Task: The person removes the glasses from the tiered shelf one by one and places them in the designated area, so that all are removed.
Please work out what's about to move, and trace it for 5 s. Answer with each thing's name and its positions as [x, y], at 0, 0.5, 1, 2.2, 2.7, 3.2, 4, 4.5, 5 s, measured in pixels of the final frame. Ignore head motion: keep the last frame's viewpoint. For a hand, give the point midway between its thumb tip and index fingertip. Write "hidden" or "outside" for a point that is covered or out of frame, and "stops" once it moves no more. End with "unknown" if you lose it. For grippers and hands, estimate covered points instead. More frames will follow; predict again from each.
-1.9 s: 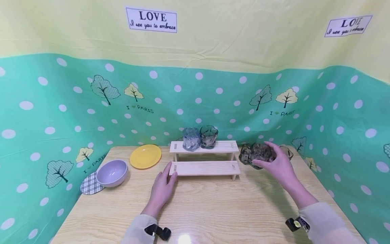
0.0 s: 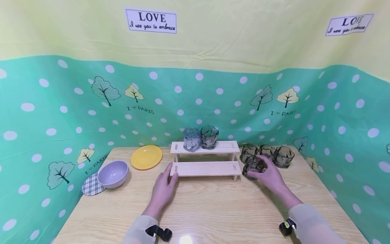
right hand: [252, 164] [251, 165] [254, 160] [223, 136] [209, 132] [206, 131] unknown

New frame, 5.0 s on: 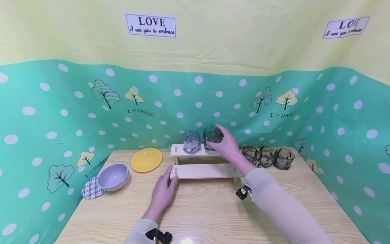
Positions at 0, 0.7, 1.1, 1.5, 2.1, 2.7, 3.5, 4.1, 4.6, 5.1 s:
smoky gray glass: [213, 138] [225, 140] [234, 143] [246, 144] [265, 148] [278, 155] [283, 166] [278, 170] [274, 170] [273, 170]
right hand: [209, 133] [222, 135] [231, 137] [243, 138] [261, 142] [275, 148] [281, 161] [277, 166] [273, 167] [271, 167]

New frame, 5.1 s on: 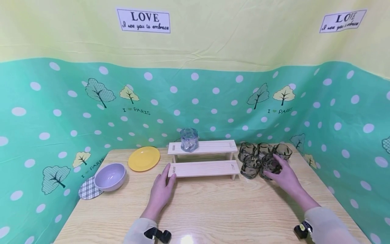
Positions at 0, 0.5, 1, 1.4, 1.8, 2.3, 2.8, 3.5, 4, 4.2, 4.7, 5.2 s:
right hand: [269, 164] [268, 163] [270, 158] [260, 145] [241, 138] [214, 134] [198, 133] [187, 135] stops

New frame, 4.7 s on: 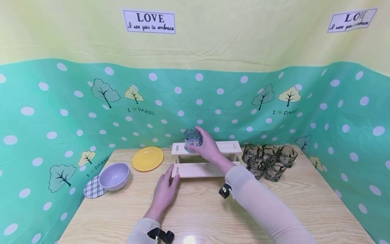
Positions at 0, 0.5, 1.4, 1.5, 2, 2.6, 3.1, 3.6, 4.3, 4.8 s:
light blue glass: [193, 140] [193, 140] [201, 140] [203, 141] [214, 143] [240, 146] [265, 150] [285, 154] [301, 162] [302, 166]
right hand: [190, 136] [189, 136] [196, 137] [198, 137] [210, 139] [237, 142] [262, 145] [285, 149] [303, 155] [303, 160]

